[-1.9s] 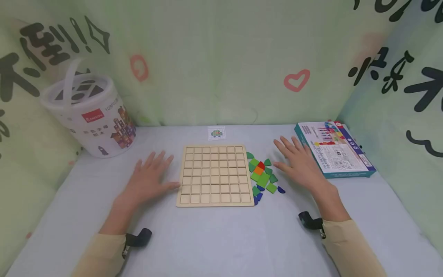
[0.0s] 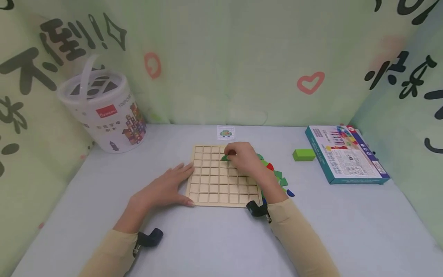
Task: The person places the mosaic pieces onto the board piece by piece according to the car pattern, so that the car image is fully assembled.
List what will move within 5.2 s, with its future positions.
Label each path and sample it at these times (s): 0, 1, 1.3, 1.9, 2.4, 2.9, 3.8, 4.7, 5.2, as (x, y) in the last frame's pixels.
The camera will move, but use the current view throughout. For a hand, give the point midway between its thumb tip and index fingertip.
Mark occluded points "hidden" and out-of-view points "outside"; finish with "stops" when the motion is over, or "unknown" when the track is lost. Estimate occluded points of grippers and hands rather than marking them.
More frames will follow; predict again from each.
dark green quarter-circle tile: (226, 158) (214, 164) stops
light green square tile: (264, 164) (264, 164) (264, 164) (263, 164) (263, 164) (263, 164) (252, 158) (225, 162) (223, 164)
right hand: (232, 156) (223, 165) (230, 163) (248, 161) (266, 160) (269, 163) (259, 155) (233, 158) (231, 161)

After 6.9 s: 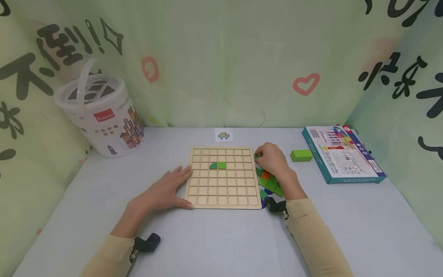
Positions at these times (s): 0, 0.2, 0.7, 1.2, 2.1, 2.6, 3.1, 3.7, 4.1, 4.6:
dark green quarter-circle tile: (257, 157) (256, 158) (248, 159) (233, 164) (230, 166) stops
dark green quarter-circle tile: (259, 172) (259, 172) (259, 172) hidden hidden hidden (258, 170) (258, 169) (249, 167) (236, 167)
right hand: (261, 156) (262, 157) (253, 157) (239, 162) (236, 164) (250, 163) (263, 170) (263, 167) (253, 163) (239, 164)

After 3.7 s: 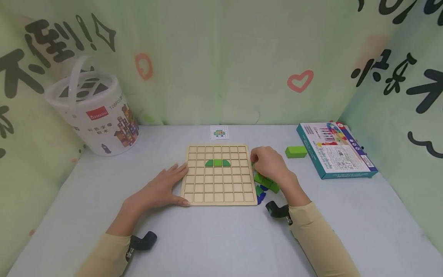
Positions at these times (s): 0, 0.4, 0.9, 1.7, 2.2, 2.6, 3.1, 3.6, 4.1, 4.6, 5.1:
dark green quarter-circle tile: (254, 166) (244, 164) (232, 164) (202, 168) stops
right hand: (259, 164) (249, 160) (235, 162) (211, 165) (208, 169) (209, 171) (220, 171) (237, 173) (251, 172) (261, 174) (262, 177)

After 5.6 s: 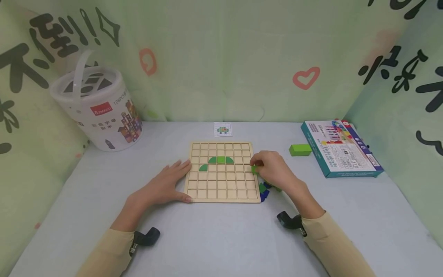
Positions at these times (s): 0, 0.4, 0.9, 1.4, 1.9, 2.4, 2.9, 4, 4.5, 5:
light green square tile: (255, 169) (236, 170) (219, 168) (213, 167) stops
orange square tile: (267, 171) (267, 171) (267, 171) (267, 171) (267, 171) (267, 171) hidden (268, 169) (267, 169) (250, 167)
right hand: (258, 167) (241, 169) (226, 165) (220, 164) (219, 165) (229, 166) (249, 165) (275, 170) (273, 168) (257, 164)

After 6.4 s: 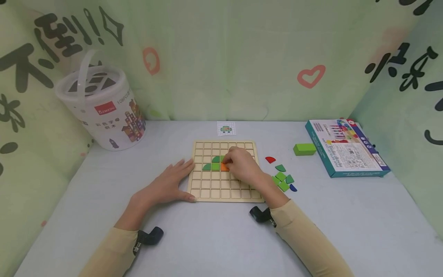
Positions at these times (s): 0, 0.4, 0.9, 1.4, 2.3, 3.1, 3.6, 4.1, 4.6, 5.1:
red quarter-circle tile: (270, 160) (270, 160) (270, 159) (270, 159) (265, 162) (237, 165) (233, 167) stops
right hand: (231, 164) (235, 166) (253, 162) (271, 159) (271, 160) (242, 163) (239, 166) (243, 167) (261, 164) (280, 164)

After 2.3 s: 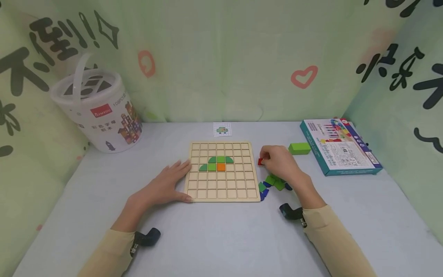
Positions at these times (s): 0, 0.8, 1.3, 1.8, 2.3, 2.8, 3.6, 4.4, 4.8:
red quarter-circle tile: (261, 162) (233, 165) (229, 167) stops
dark green quarter-circle tile: (276, 167) (276, 167) (276, 167) (276, 167) (275, 165) (274, 163) (273, 164) (240, 165) (238, 167)
right hand: (267, 160) (239, 163) (235, 166) (239, 167) (257, 164) (275, 164) (276, 161) (246, 163) (243, 165)

